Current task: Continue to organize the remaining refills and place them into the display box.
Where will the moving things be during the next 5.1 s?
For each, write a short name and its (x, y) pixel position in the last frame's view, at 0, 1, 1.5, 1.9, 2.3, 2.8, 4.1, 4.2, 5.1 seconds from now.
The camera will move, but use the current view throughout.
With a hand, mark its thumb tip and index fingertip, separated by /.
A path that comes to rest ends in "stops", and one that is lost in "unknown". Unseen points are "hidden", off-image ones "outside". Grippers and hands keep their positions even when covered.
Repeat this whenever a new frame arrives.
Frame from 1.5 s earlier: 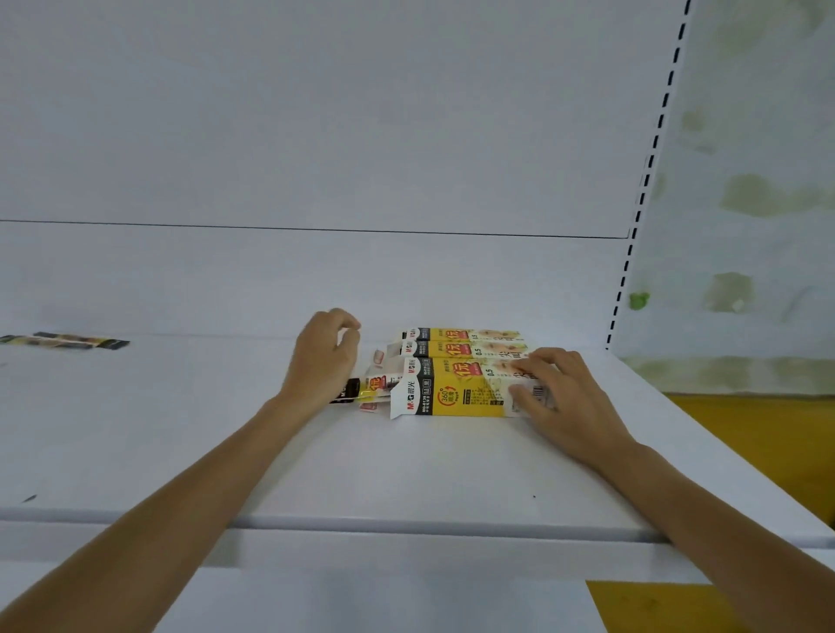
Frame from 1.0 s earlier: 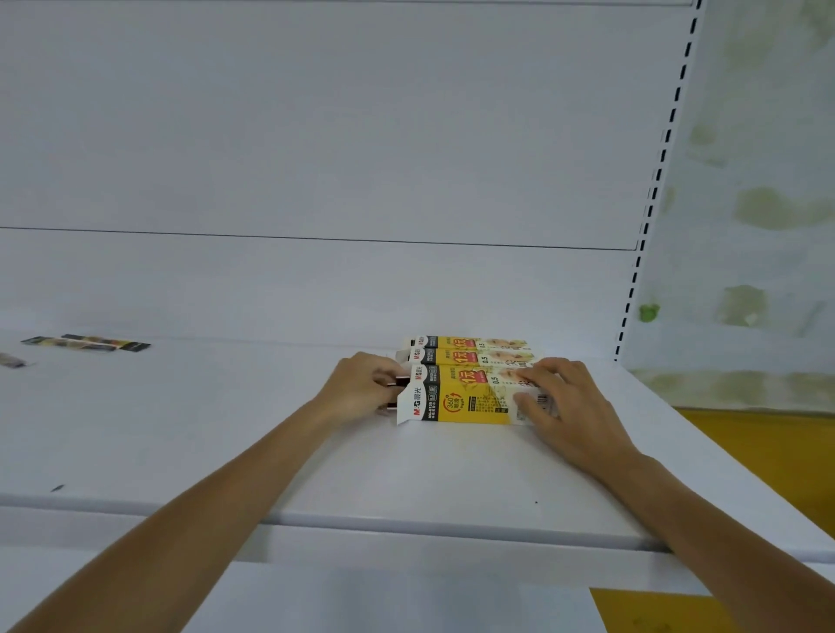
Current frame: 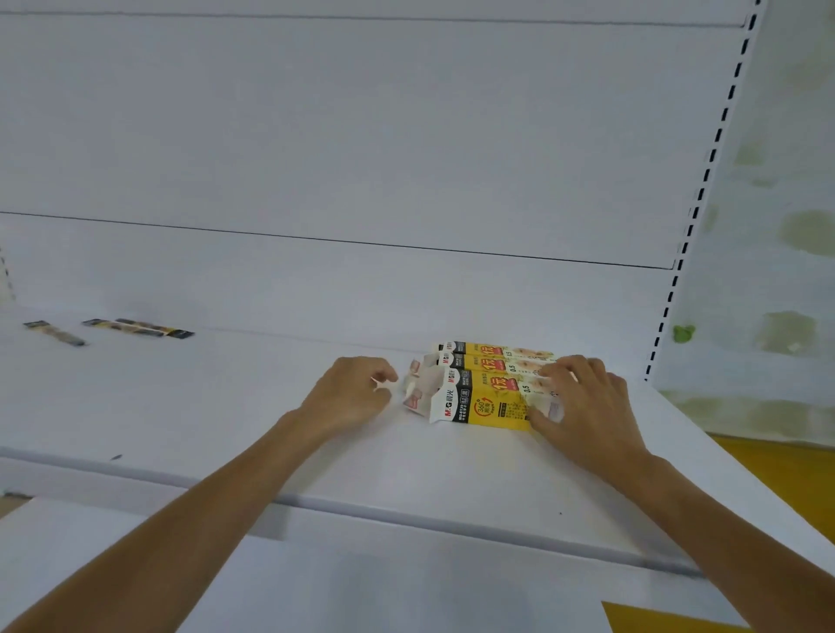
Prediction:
pen refill in printed sleeve: (55, 333) (55, 333) (75, 354) (80, 358) (80, 358) (57, 359) (38, 363) (34, 362) (20, 346)
pen refill in printed sleeve: (123, 328) (123, 328) (123, 329) (115, 336) (111, 356) (92, 353) (61, 364) (17, 359) (49, 350)
pen refill in printed sleeve: (155, 328) (155, 328) (155, 328) (155, 328) (175, 333) (182, 355) (79, 352) (81, 356) (59, 360)
left hand: (384, 389)/(399, 381) outside (17, 339)/(35, 334) (26, 344)/(45, 312) (16, 344)/(25, 343) outside outside outside outside
right hand: (529, 412)/(542, 388) (76, 317)/(88, 291) (114, 316)/(123, 315) (119, 328)/(116, 328) (149, 333)/(159, 345) (134, 331)/(122, 338) (16, 341)/(26, 340) (18, 346)/(36, 343) outside/(3, 343)

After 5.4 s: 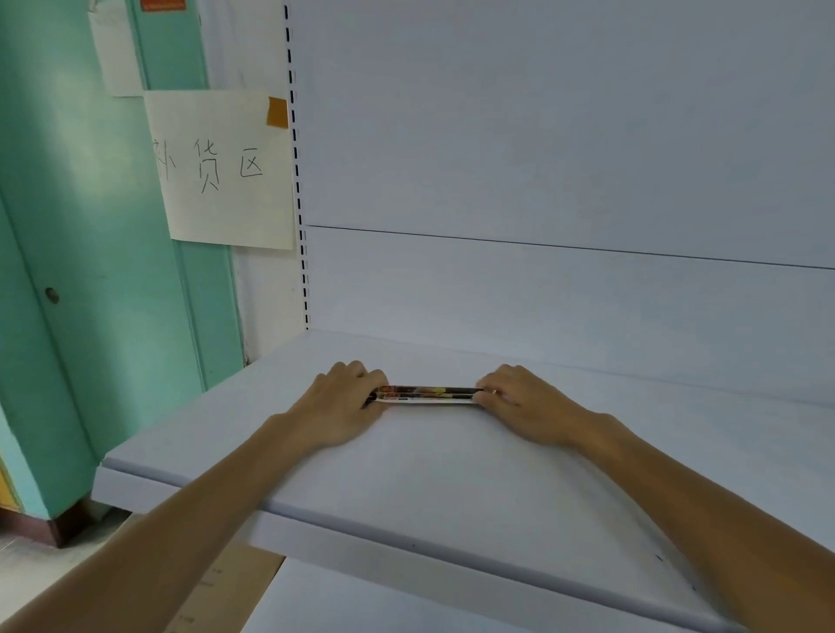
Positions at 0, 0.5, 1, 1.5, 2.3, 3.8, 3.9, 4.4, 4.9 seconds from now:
pen refill in printed sleeve: (428, 395) (474, 407) (718, 420) outside outside hidden hidden hidden hidden
pen refill in printed sleeve: (428, 392) (474, 405) (720, 414) outside outside hidden hidden hidden hidden
pen refill in printed sleeve: (431, 399) (476, 413) (728, 428) outside outside hidden hidden hidden hidden
left hand: (385, 391)/(382, 390) (447, 390)/(443, 385) (724, 430)/(686, 398) outside outside outside outside outside outside
right hand: (470, 386)/(478, 406) (499, 401)/(501, 405) (763, 395)/(753, 413) outside outside outside outside outside outside

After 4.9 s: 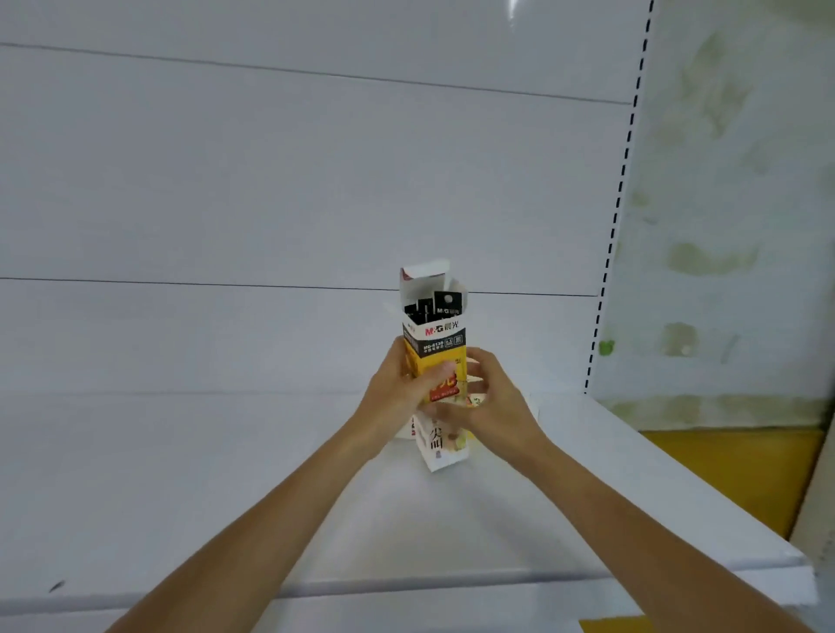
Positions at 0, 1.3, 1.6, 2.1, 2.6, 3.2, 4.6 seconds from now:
yellow and white M&G refill box: (438, 389) (453, 404) (453, 405) (450, 401) (451, 401) (453, 402) (476, 424)
left hand: (453, 361)/(439, 343) (466, 456)/(456, 406) (466, 456)/(457, 409) (478, 407)/(424, 336) (467, 375)/(447, 311) (475, 446)/(457, 406) (436, 388)/(409, 411)
right hand: (424, 406)/(449, 356) (444, 309)/(461, 336) (456, 317)/(460, 321) (480, 284)/(454, 280) (453, 298)/(466, 274) (456, 316)/(442, 307) (464, 383)/(456, 395)

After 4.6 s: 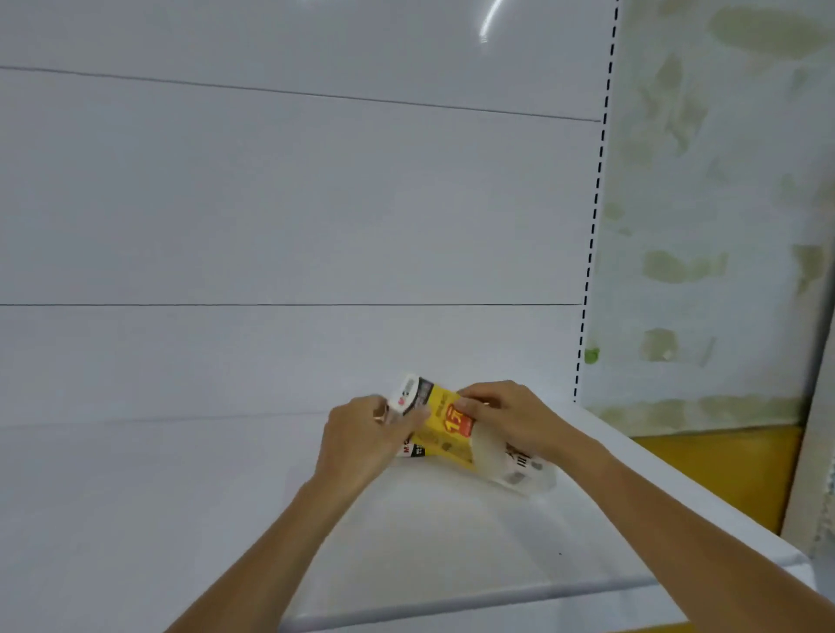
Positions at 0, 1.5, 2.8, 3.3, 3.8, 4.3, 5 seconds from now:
yellow and white M&G refill box: (470, 437) (454, 452) stops
yellow and white M&G refill box: hidden (418, 318) (341, 434) stops
left hand: (428, 402)/(401, 427) (387, 430)/(339, 387) (360, 388)/(337, 359) (353, 389)/(332, 359) (353, 390)/(333, 359) (353, 390)/(305, 326) (356, 390)/(317, 321)
right hand: (456, 395)/(448, 409) (390, 335)/(418, 283) (348, 315)/(341, 323) (329, 327)/(331, 323) (356, 307)/(343, 327) (362, 309)/(338, 323) (343, 333)/(331, 311)

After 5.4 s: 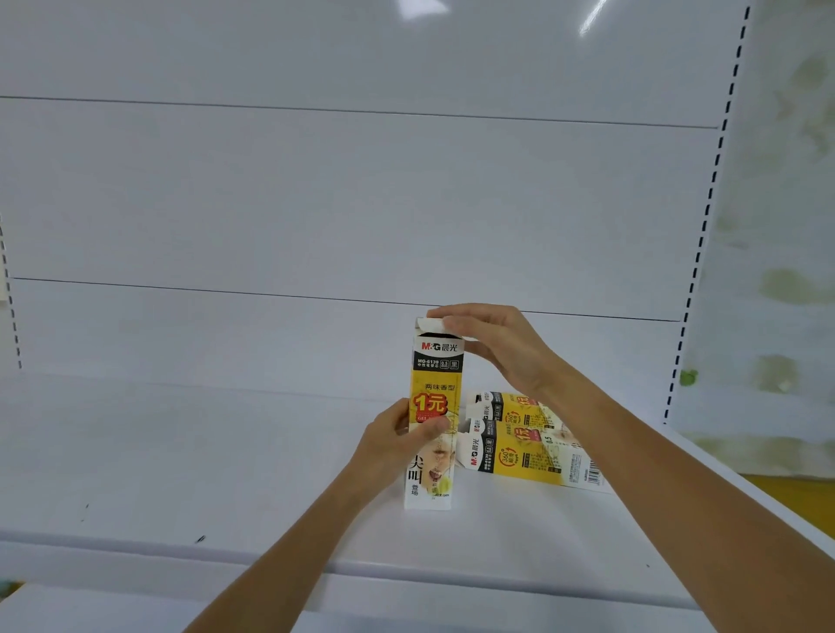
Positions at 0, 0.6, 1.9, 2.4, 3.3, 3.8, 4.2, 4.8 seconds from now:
yellow and white M&G refill box: (538, 456) (538, 456) (538, 456) (535, 432) (536, 421) (538, 425) (537, 428) (545, 433)
yellow and white M&G refill box: (434, 418) (433, 419) (551, 492) stops
left hand: (448, 417)/(444, 409) (445, 418)/(441, 407) (502, 450)/(453, 478) (439, 425)/(434, 427) (464, 387)/(472, 373) (472, 395)/(476, 378) (444, 404)/(446, 390) (473, 417)/(483, 429)
right hand: (443, 323)/(427, 315) (437, 325)/(423, 325) (529, 449)/(530, 450) (525, 442)/(521, 409) (527, 433)/(521, 389) (524, 436)/(518, 390) (522, 436)/(516, 393) (521, 442)/(511, 409)

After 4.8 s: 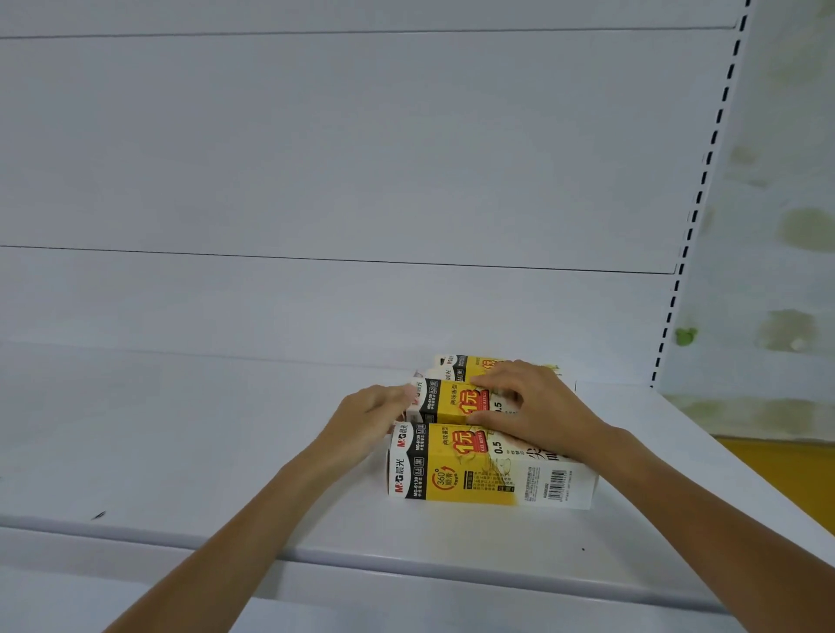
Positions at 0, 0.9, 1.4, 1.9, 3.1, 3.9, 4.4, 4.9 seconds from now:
yellow and white M&G refill box: (485, 402) (482, 398) (490, 379) (483, 374) (438, 388) stops
yellow and white M&G refill box: (491, 465) (491, 446) (491, 421) (491, 417) (463, 425) stops
yellow and white M&G refill box: (485, 365) (485, 365) (485, 365) (484, 355) (289, 386) (290, 392) (289, 399) (311, 397)
left hand: (411, 384)/(425, 397) (440, 448)/(395, 369) (449, 424)/(426, 369) (447, 418)/(418, 361) (375, 387)/(320, 296) (371, 360)/(355, 346) (370, 368)/(353, 353) (342, 342)/(303, 291)
right hand: (463, 411)/(462, 374) (520, 369)/(505, 390) (548, 375)/(537, 391) (478, 371)/(491, 349) (341, 335)/(350, 280) (334, 263)/(321, 251) (328, 298)/(310, 283) (331, 422)/(359, 338)

